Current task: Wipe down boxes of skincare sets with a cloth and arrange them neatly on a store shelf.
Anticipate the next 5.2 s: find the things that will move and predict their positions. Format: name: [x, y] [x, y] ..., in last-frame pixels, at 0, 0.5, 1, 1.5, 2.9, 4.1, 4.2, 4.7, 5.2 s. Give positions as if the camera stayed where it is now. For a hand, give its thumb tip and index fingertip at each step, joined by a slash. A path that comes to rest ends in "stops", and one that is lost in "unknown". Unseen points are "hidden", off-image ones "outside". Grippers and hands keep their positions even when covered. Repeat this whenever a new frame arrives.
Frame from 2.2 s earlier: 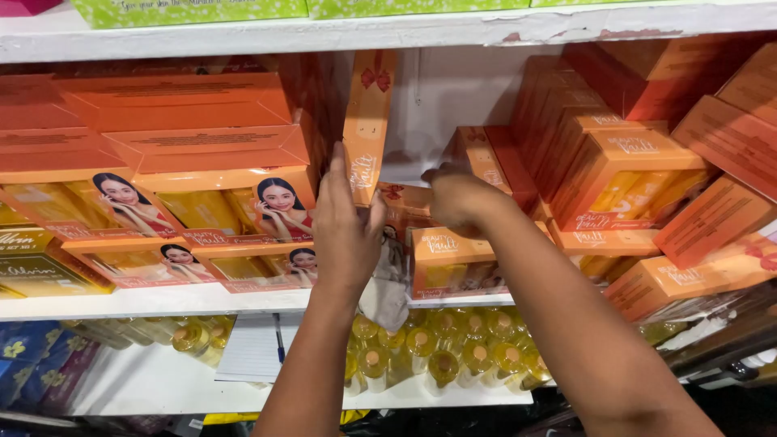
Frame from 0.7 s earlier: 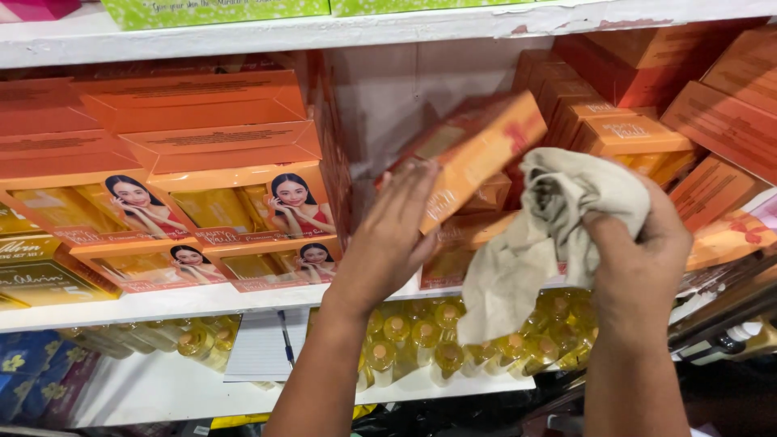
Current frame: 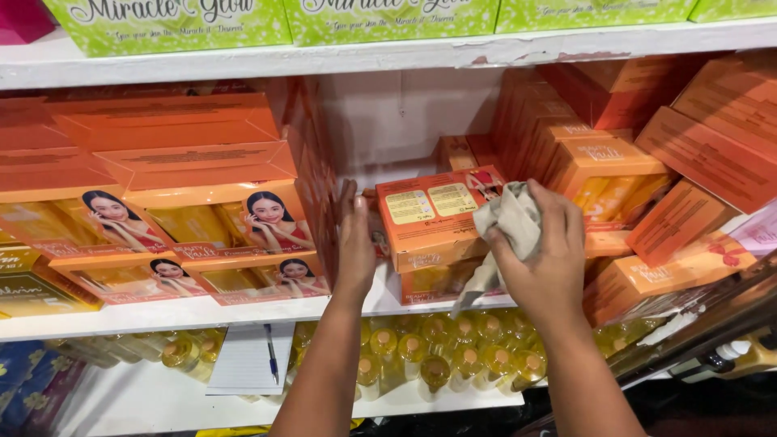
off-white cleaning cloth: [507, 231] [505, 227] [507, 228] [514, 230] [560, 236] [535, 204] [534, 203] [561, 201] [588, 263]
orange Beauty Vault skincare box: [439, 216] [437, 212] [430, 226] [432, 227] [432, 184] [418, 227] [418, 227] [429, 169] [500, 161]
left hand: [361, 200]/[350, 181] [366, 198]/[368, 191] [352, 228]/[353, 222] [436, 277]/[362, 186] [413, 218]/[432, 165] [461, 286]/[460, 186] [458, 264]/[457, 188] [422, 168]/[438, 136] [489, 190]/[466, 83]
right hand: [498, 232]/[531, 184] [488, 239]/[519, 190] [490, 237]/[515, 192] [498, 241]/[527, 193] [574, 206]/[590, 196] [524, 177]/[522, 160] [525, 176]/[522, 160] [550, 185]/[574, 123] [541, 195]/[567, 130]

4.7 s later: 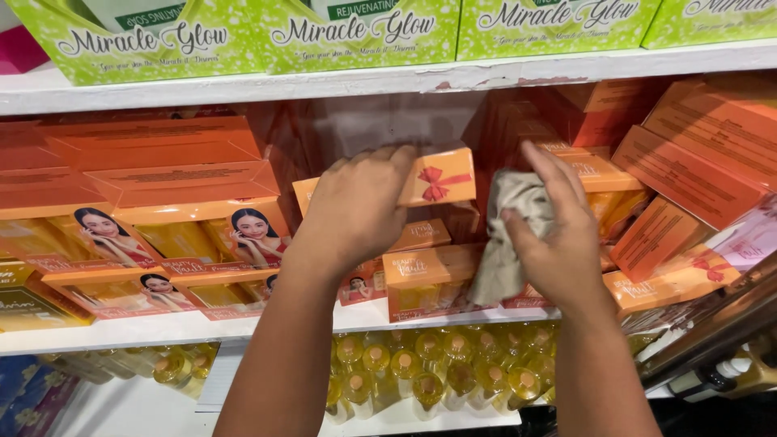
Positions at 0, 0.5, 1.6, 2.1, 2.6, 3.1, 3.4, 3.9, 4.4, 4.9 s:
off-white cleaning cloth: [512, 225] [537, 281] [483, 228] [425, 240] [413, 190] [456, 196] [497, 211] [405, 275] [414, 276] [537, 256]
orange Beauty Vault skincare box: [395, 192] [459, 184] [418, 224] [383, 227] [381, 240] [411, 243] [398, 216] [418, 211] [417, 222] [427, 231]
left hand: [387, 192]/[403, 161] [449, 213]/[416, 113] [357, 226]/[387, 236] [318, 238]/[344, 244] [338, 225]/[351, 227] [336, 220]/[353, 219] [317, 220]/[356, 214] [342, 230]/[384, 235] [347, 235]/[387, 237] [339, 234]/[373, 229]
right hand: [511, 207]/[527, 147] [502, 217]/[523, 154] [470, 258]/[533, 196] [370, 264]/[398, 217] [381, 201]/[406, 155] [429, 190]/[444, 146] [478, 207]/[497, 171] [359, 320]/[376, 286] [366, 323]/[385, 284] [587, 223]/[518, 200]

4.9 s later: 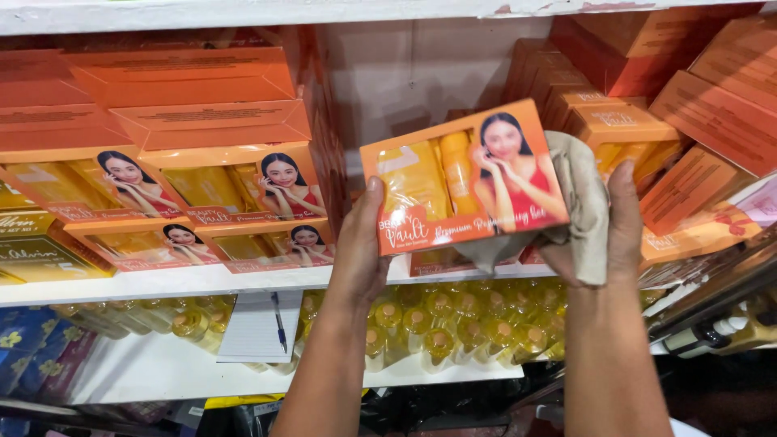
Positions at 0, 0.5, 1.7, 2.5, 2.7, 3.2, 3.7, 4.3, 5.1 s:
off-white cleaning cloth: [577, 206] [613, 182] [508, 141] [474, 188] [457, 211] [486, 190] stops
orange Beauty Vault skincare box: [464, 180] [515, 152] [425, 165] [421, 151] [401, 152] [403, 141] [424, 90] [415, 88] [397, 141]
left hand: [371, 182]/[402, 180] [443, 184]/[401, 141] [353, 160]/[411, 145] [358, 158]/[405, 142] [333, 154]/[384, 138] [350, 152]/[385, 135] [447, 123]/[384, 108] [399, 93]/[393, 34] [418, 167]/[394, 119]
right hand: [643, 166]/[559, 148] [558, 185]/[621, 141] [494, 123]/[517, 87] [464, 186]/[499, 138] [451, 222]/[484, 151] [488, 175]/[496, 136] [456, 136]/[483, 88] [441, 93]/[447, 48] [429, 143]/[418, 117]

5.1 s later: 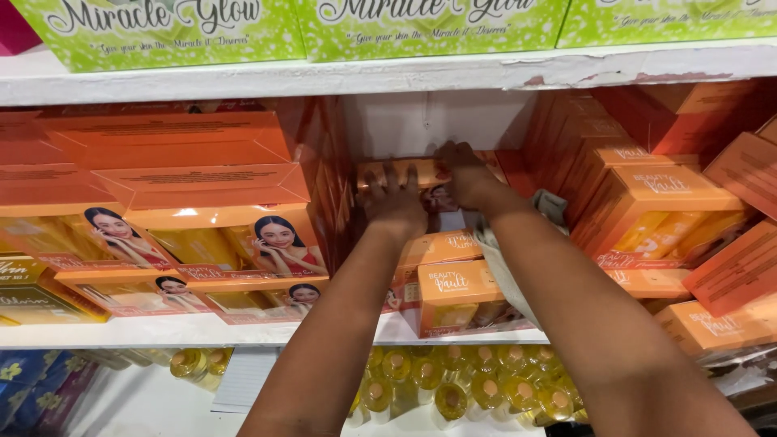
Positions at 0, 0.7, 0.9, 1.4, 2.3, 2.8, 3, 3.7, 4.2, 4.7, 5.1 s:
off-white cleaning cloth: [510, 249] [510, 249] [510, 249] [510, 249] [510, 249] [551, 227] [522, 230] [502, 246] [550, 241] [585, 288] [681, 314]
orange Beauty Vault skincare box: [419, 261] [419, 261] [419, 261] [419, 261] [419, 261] [441, 263] [440, 262] [422, 264] [446, 210] [516, 220] [623, 223]
left hand: [435, 217]/[411, 164] [420, 222]/[401, 170] [434, 228]/[396, 170] [419, 212]/[402, 170] [451, 240]/[427, 216] [442, 249]/[427, 234] [436, 247]/[421, 236] [421, 278]/[403, 245] [415, 190]/[381, 176] [393, 213]/[408, 224] [472, 223]/[479, 228]
right hand: [448, 189]/[437, 161] [449, 197]/[440, 172] [448, 199]/[440, 170] [440, 200]/[445, 198] [470, 256]/[463, 212] [478, 250]/[487, 217] [497, 259]/[515, 215] [505, 249]/[520, 221] [573, 253]/[590, 234] [644, 256]/[587, 198] [648, 309]/[722, 212]

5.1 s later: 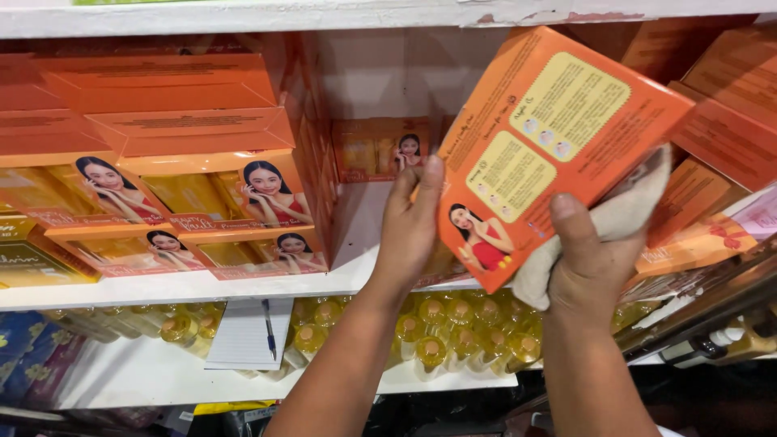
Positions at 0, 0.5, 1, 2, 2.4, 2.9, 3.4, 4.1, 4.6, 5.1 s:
off-white cleaning cloth: [595, 225] [498, 243] [376, 269] [510, 191] [485, 223] [474, 208] [491, 282] [433, 146] [488, 160] [486, 211]
orange Beauty Vault skincare box: [552, 152] [436, 193] [476, 214] [408, 169] [421, 161] [427, 169] [477, 169] [417, 168] [393, 148] [389, 140]
left hand: [435, 162]/[443, 171] [362, 164]/[428, 154] [380, 210]/[407, 178] [311, 164]/[362, 148] [356, 174]/[407, 159] [382, 201]/[392, 131] [370, 142]/[404, 143] [359, 169]/[378, 172] [327, 170]/[356, 172] [366, 161]/[357, 158]
right hand: [557, 203]/[628, 141] [446, 267]/[489, 240] [365, 302]/[360, 230] [514, 156]/[526, 132] [438, 230]/[503, 192] [406, 240]/[485, 138] [560, 199]/[540, 142] [415, 198]/[417, 154] [478, 194]/[489, 153] [468, 206]/[489, 157]

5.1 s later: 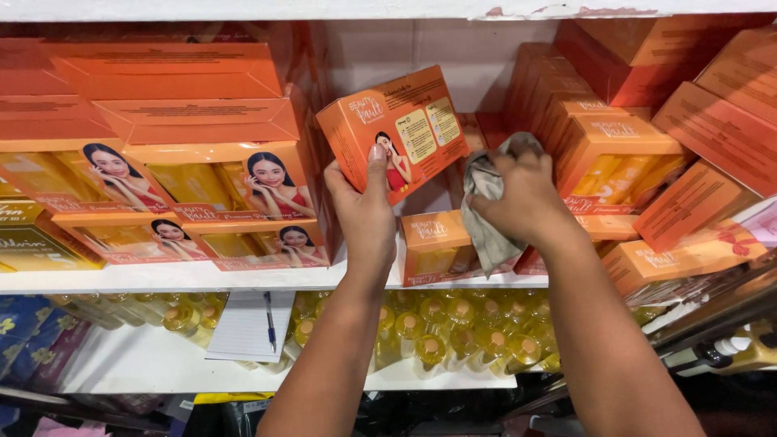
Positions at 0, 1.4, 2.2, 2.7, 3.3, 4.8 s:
off-white cleaning cloth: [492, 206] [490, 176] [490, 176] [490, 176] [490, 176] [486, 183]
orange Beauty Vault skincare box: [395, 134] [407, 155] [386, 162] stops
left hand: [372, 154]/[362, 152] [418, 199]/[406, 111] [380, 198]/[379, 150] [370, 197]/[370, 147] [373, 199]/[370, 145] [436, 243]/[421, 221]
right hand: [473, 202]/[495, 153] [438, 133]/[449, 93] [427, 167]/[429, 136] [422, 177]/[420, 140] [421, 179]/[429, 141] [491, 171]/[497, 121]

